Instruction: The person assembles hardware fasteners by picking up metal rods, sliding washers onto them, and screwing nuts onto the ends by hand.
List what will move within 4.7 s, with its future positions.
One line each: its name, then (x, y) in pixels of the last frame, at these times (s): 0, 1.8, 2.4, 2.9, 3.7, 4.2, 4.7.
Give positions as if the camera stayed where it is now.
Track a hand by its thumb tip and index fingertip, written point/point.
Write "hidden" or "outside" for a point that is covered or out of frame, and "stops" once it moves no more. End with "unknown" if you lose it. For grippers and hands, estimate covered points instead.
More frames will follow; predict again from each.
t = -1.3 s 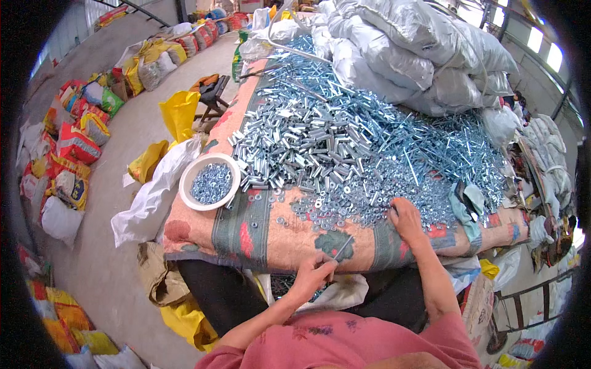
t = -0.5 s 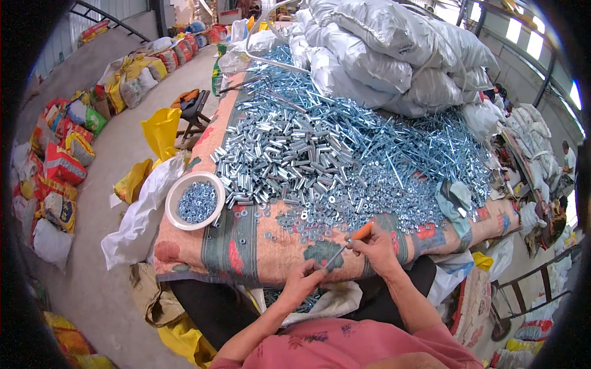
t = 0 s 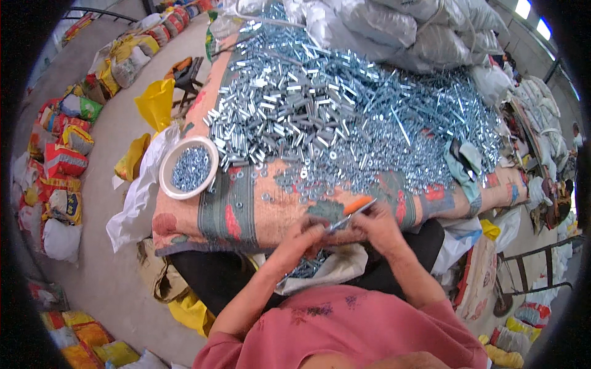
long steel bolt with sleeve and nut: (349, 217) (343, 204) (342, 211) (350, 234) (330, 260) (326, 253) hidden
left hand: (322, 227)/(325, 225) (332, 224)/(331, 236) (329, 224)/(330, 237) (323, 251)/(316, 202) (50, 257)/(50, 189) (56, 255)/(66, 179) (143, 296)/(172, 173)
right hand: (350, 216)/(347, 208) (368, 201)/(351, 205) (353, 221)/(345, 214) (332, 246)/(330, 242) (335, 262)/(333, 256) (326, 256)/(325, 252) (351, 228)/(346, 220)

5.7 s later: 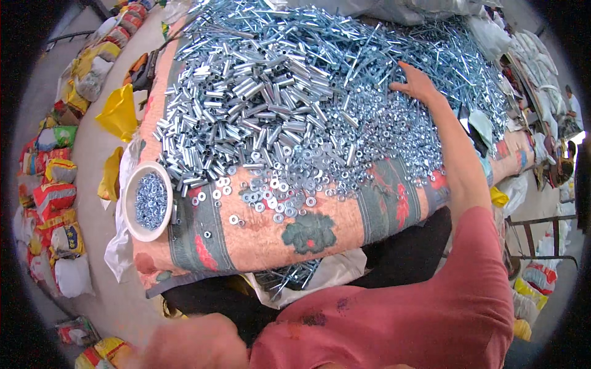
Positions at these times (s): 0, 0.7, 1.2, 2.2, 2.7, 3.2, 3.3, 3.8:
bunch of long steel bolts: hidden (419, 91) (407, 73) (367, 89) (360, 115) (329, 155) (334, 160) (329, 168)
left hand: (212, 354)/(190, 294) (267, 201)/(259, 185) (240, 166)/(232, 163) (257, 175)/(261, 166) (247, 175)/(243, 169) (274, 168)/(279, 162) (268, 169)/(275, 162) (285, 192)/(287, 191)
right hand: (396, 87)/(408, 65) (416, 94)/(420, 83) (404, 84)/(409, 74) (355, 96)/(354, 96) (347, 118)/(349, 121) (326, 168)/(329, 167) (328, 175)/(330, 172) (321, 180)/(324, 185)

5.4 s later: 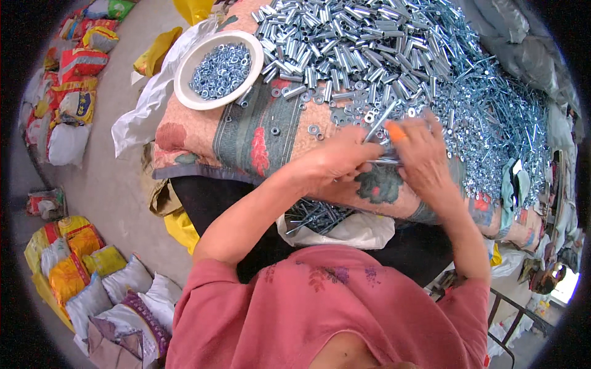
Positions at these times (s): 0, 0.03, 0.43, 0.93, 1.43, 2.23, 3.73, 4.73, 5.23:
bunch of long steel bolts: (390, 159) (391, 159) (448, 127) (423, 133) (400, 154) (324, 114) (341, 107) (327, 99) (329, 100)
short steel sleeve: hidden hidden hidden hidden hidden hidden hidden (353, 106) (346, 118)
left hand: (381, 152)/(374, 159) (381, 154)/(375, 160) (361, 134)/(358, 144) (292, 95)/(288, 89) (336, 134)/(338, 130) (335, 93)/(343, 103) (369, 109)/(367, 118) (343, 112)/(340, 108) (350, 125)/(346, 120)
right hand: (402, 152)/(404, 119) (402, 156)/(403, 128) (420, 134)/(418, 129) (408, 137)/(392, 127) (380, 168)/(371, 150) (401, 118)/(394, 106) (397, 117)/(381, 125) (383, 132)/(378, 111) (379, 145)/(371, 123)

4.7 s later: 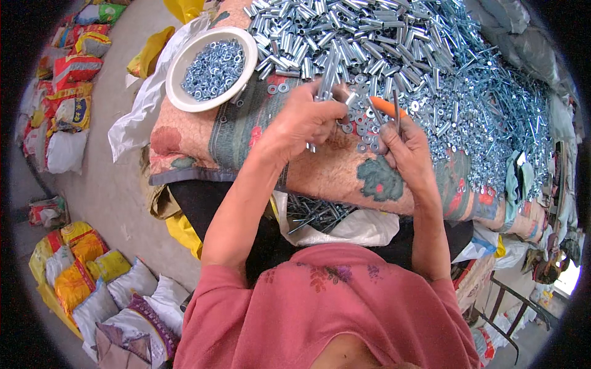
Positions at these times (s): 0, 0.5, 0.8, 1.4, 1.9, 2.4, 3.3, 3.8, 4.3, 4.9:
bunch of long steel bolts: (323, 94) (325, 95) (320, 93) (336, 106) (355, 89) (351, 74) (353, 105) (388, 72) (350, 82) (356, 109)
short steel sleeve: (351, 100) (344, 113) (350, 117) hidden hidden hidden hidden hidden hidden hidden
left hand: (341, 107)/(337, 103) (349, 120)/(344, 116) (348, 120)/(343, 109) (366, 124)/(361, 125) (373, 106)/(373, 111) (375, 92)/(368, 96) (370, 97)/(374, 106) (386, 88)/(371, 82) (373, 89)/(375, 89) (378, 117)/(377, 115)
right hand: (383, 126)/(377, 104) (380, 140)/(370, 117) (383, 148)/(372, 126) (386, 121)/(374, 124) (425, 117)/(415, 114) (397, 142)/(391, 126) (461, 104)/(457, 98) (487, 109)/(489, 102) (442, 146)/(437, 128) (392, 140)/(393, 121)

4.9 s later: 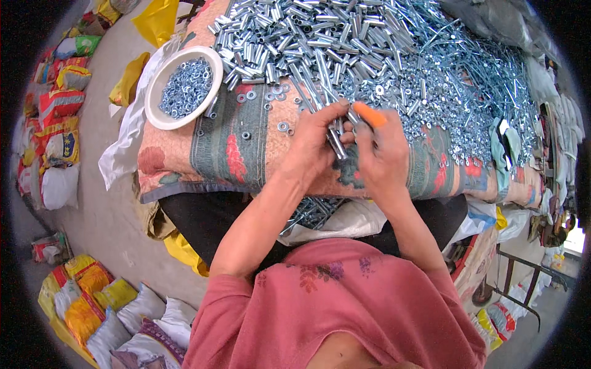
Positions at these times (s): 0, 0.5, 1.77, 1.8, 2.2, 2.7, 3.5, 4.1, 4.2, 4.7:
bunch of long steel bolts: (323, 103) (294, 126) (314, 151) (314, 151) (323, 158) (332, 162) (337, 159) (346, 164) (344, 166) (342, 169)
long steel bolt with sleeve and washer: hidden hidden hidden hidden (347, 149) (363, 165) (370, 159) (380, 170) (379, 171) (377, 176)
left hand: (345, 107)/(345, 105) (321, 125)/(325, 116) (329, 170)/(335, 169) (330, 169)/(335, 169) (337, 175)/(341, 178) (346, 191)/(346, 188) (357, 188)/(355, 183) (360, 195)/(359, 187) (360, 199)/(360, 190) (356, 200)/(359, 193)
right hand: (361, 126)/(360, 107) (300, 147)/(300, 112) (374, 141)/(373, 133) (368, 144)/(367, 136) (363, 139)/(364, 129) (386, 134)/(382, 131) (412, 146)/(418, 132) (440, 127)/(442, 121) (434, 135)/(433, 126) (388, 168)/(383, 159)

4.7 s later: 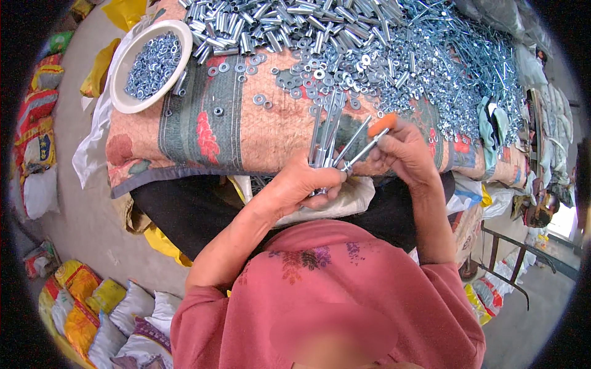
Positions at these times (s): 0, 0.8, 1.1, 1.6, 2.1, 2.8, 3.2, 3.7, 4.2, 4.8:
bunch of long steel bolts: (326, 143) (306, 138) (302, 136) (300, 129) (310, 135) (297, 129) (311, 136) (316, 137) (302, 139) (304, 137)
long steel bolt with sleeve and washer: (365, 150) (373, 133) (384, 131) (388, 124) (376, 130) (361, 132) (373, 137) (370, 137) hidden hidden
left hand: (343, 177)/(345, 169) (336, 159)/(338, 157) (329, 153)/(335, 146) (327, 148)/(331, 143) (336, 151)/(338, 154) (327, 156)/(323, 157) (329, 159)/(326, 160) (337, 164)/(333, 167) (327, 158)/(332, 145) (320, 150)/(333, 151)
right hand: (376, 142)/(370, 132) (370, 138)/(364, 126) (390, 130)/(388, 114) (383, 127)/(383, 116) (369, 138)/(364, 126) (381, 123)/(367, 111) (383, 129)/(370, 111) (359, 142)/(351, 134) (364, 138)/(363, 120) (366, 106)/(367, 99)

